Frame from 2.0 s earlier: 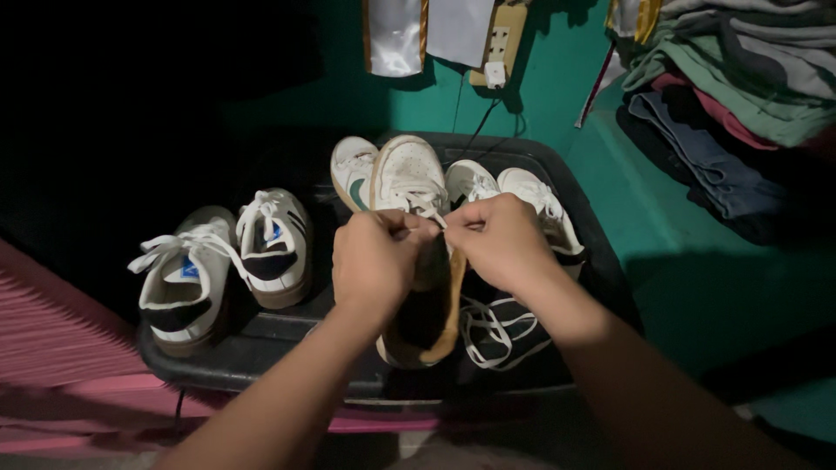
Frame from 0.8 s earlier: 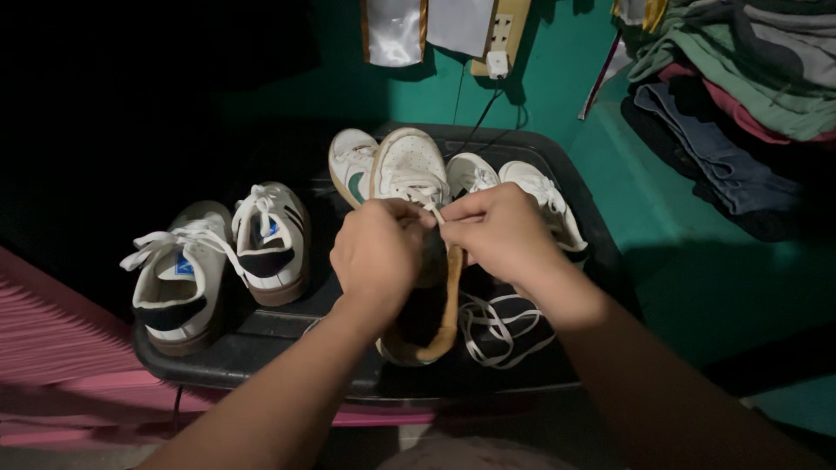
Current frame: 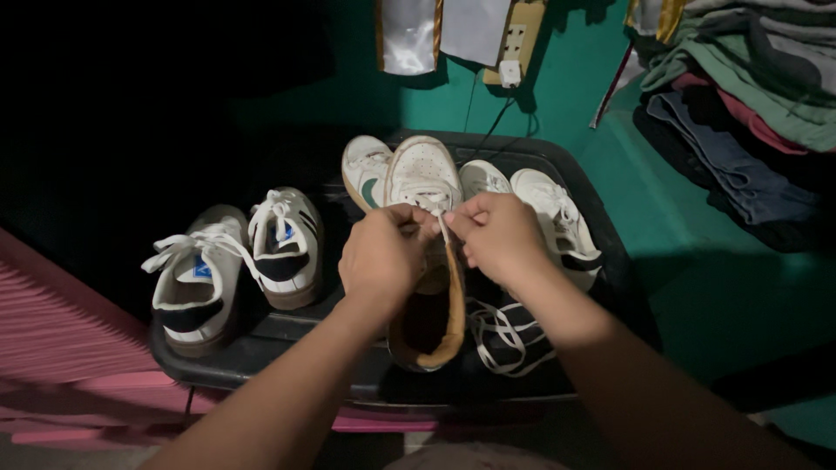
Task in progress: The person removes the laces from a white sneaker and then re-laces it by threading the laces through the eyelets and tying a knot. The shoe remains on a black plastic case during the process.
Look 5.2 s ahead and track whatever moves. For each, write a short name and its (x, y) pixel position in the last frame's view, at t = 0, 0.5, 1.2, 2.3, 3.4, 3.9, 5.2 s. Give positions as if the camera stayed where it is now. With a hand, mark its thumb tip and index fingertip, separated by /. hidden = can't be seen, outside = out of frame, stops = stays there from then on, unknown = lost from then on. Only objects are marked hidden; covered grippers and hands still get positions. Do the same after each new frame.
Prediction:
white shoelace: (438, 213) (447, 215) (443, 216) (439, 217) (443, 216) (469, 223) (473, 222)
left hand: (438, 224)/(429, 228) (436, 228)/(429, 224) (439, 228)/(429, 225) (434, 233)/(426, 226) (436, 233)/(425, 227) (443, 219)/(426, 218) (433, 201)/(415, 209)
right hand: (447, 217)/(453, 225) (473, 206)/(469, 216) (452, 227)/(453, 219) (449, 225)/(455, 223) (466, 221)/(467, 222) (482, 228)/(469, 207) (505, 206)/(489, 220)

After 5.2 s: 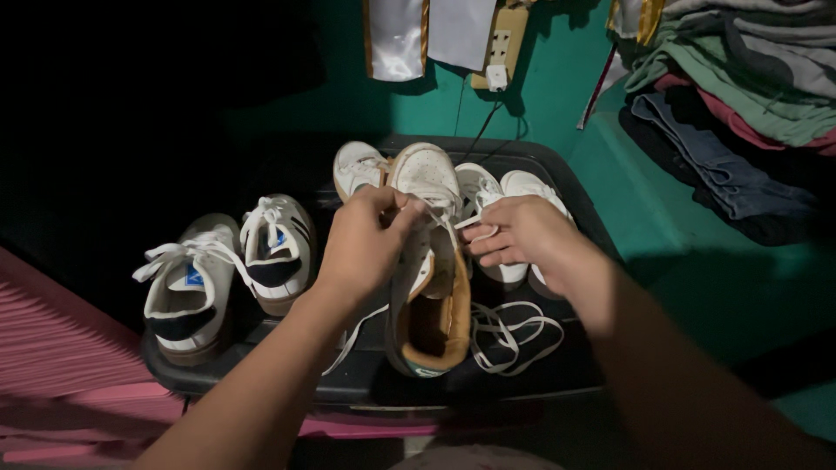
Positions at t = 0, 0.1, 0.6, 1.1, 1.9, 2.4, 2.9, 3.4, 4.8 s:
white shoelace: (462, 223) (467, 223) (477, 219) (476, 208) (448, 223) (459, 223) (441, 217) (444, 218) (454, 150)
left hand: (422, 204)/(404, 212) (423, 211)/(411, 213) (425, 238)/(421, 208) (426, 241)/(417, 213) (430, 233)/(421, 216) (429, 234)/(424, 214) (437, 223)/(401, 227) (417, 218)/(401, 229) (439, 168)/(445, 186)
right hand: (494, 207)/(479, 221) (500, 205)/(485, 219) (506, 196)/(482, 219) (522, 183)/(501, 199) (447, 236)/(458, 241) (472, 220)/(480, 225) (448, 225)/(461, 235) (466, 227)/(465, 236) (467, 123)/(461, 150)

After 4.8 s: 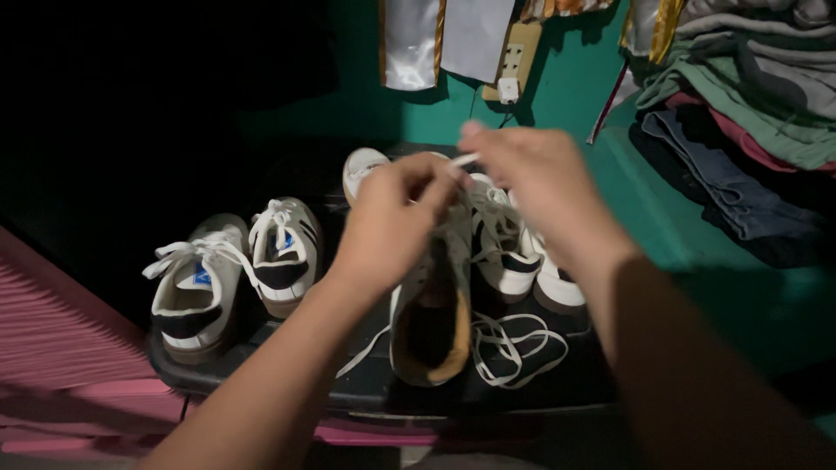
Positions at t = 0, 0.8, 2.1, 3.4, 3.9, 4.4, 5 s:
white shoelace: (464, 161) (482, 193) (465, 197) (487, 178) (545, 211) (500, 196) (510, 185)
left hand: (448, 178)/(453, 196) (488, 137)/(469, 188) (432, 180)/(416, 218) (422, 190)/(405, 229) (409, 206)/(404, 237) (498, 198)/(491, 195) (490, 213)/(480, 224)
right hand: (477, 135)/(471, 161) (489, 120)/(463, 180) (501, 174)/(520, 214) (563, 122)/(559, 165) (675, 143)/(672, 173) (493, 170)/(504, 210) (538, 120)/(560, 161)

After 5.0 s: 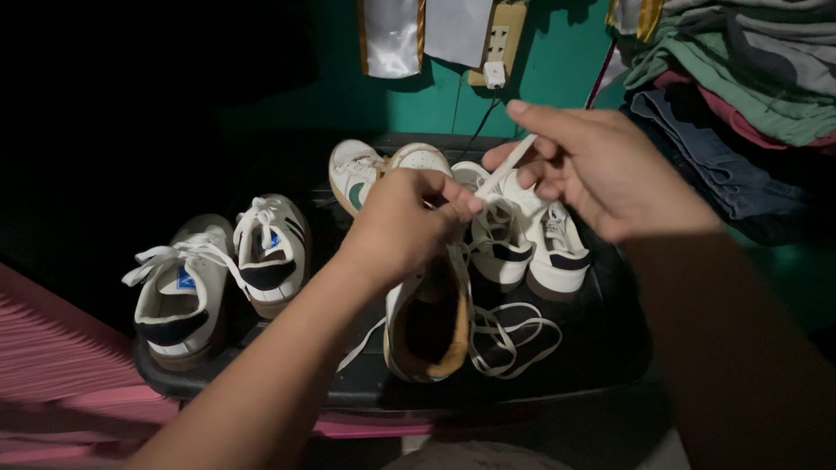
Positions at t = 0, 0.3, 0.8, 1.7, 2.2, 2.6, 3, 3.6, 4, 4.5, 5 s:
white sneaker with tan lining and green logo: (427, 268) (427, 268) (423, 258) (429, 320) (429, 320) (423, 260) stops
white shoelace: (496, 176) (509, 201) (526, 175) (501, 193) (493, 205) (498, 209) (444, 226) (447, 233) (450, 236) (454, 231) (434, 242)
left hand: (477, 207)/(467, 218) (446, 231)/(432, 227) (441, 263)/(397, 247) (505, 217)/(488, 214) (500, 223)/(484, 224) (435, 273)/(388, 249) (446, 276)/(384, 229) (417, 266)/(387, 246) (402, 267)/(380, 251) (415, 263)/(390, 251) (422, 265)/(394, 254)
right hand: (523, 108)/(547, 150) (544, 89)/(545, 134) (512, 114)/(493, 127) (496, 157)/(491, 179) (478, 182)/(477, 173) (494, 160)/(490, 147) (446, 231)/(443, 241) (442, 258)/(450, 251) (460, 246)/(466, 249) (470, 235)/(485, 234) (442, 244)/(441, 236)

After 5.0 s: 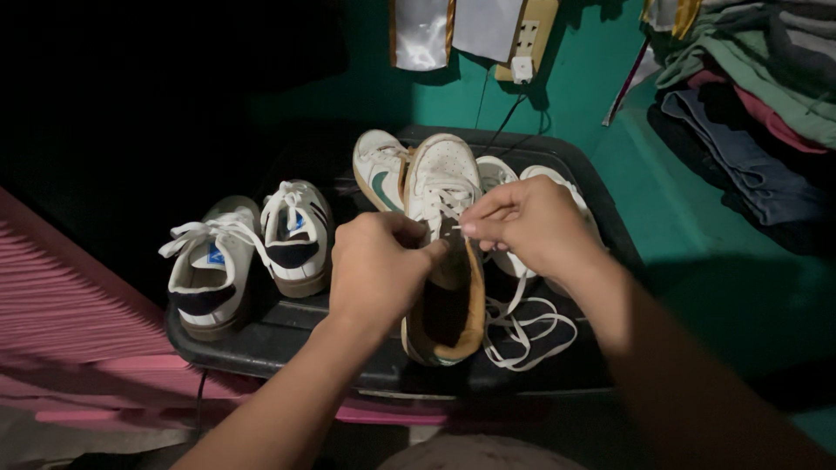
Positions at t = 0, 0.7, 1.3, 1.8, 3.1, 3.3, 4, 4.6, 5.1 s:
white shoelace: (456, 227) (426, 225) (405, 217) (410, 232) (431, 228) (416, 230) (443, 226) (445, 222) (434, 235)
left hand: (445, 247)/(418, 236) (426, 237)/(412, 231) (355, 199)/(372, 240) (387, 237)/(380, 209) (431, 244)/(412, 246) (401, 233)/(401, 242) (425, 234)/(407, 239) (428, 232)/(424, 245) (419, 239)/(404, 236)
right hand: (464, 229)/(464, 222) (435, 237)/(440, 231) (445, 242)/(446, 229) (445, 242)/(446, 233) (448, 231)/(453, 233) (450, 227)/(449, 229) (448, 266)/(461, 215) (456, 237)/(464, 214) (456, 248)/(459, 216)

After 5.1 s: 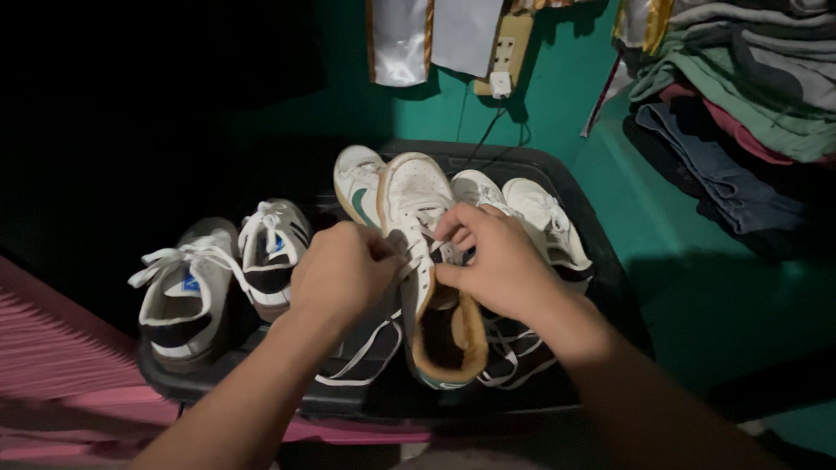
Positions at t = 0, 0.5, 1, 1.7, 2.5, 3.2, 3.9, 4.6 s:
white sneaker with tan lining and green logo: (430, 268) (431, 270) (430, 284) stops
white shoelace: (415, 258) (395, 239) (466, 180) (459, 209) (432, 240) (416, 243) (419, 258) (451, 256)
left hand: (400, 264)/(385, 260) (414, 169)/(405, 219) (414, 187)/(430, 238) (393, 171)/(391, 219) (428, 210)/(409, 245) (413, 202)/(421, 236) (417, 239)/(414, 248) (438, 268)/(437, 271)
right hand: (438, 273)/(440, 239) (438, 246)/(431, 220) (499, 117)/(466, 130) (518, 202)/(500, 216) (445, 196)/(439, 234) (427, 226)/(430, 254) (439, 259)/(458, 260) (471, 268)/(461, 267)

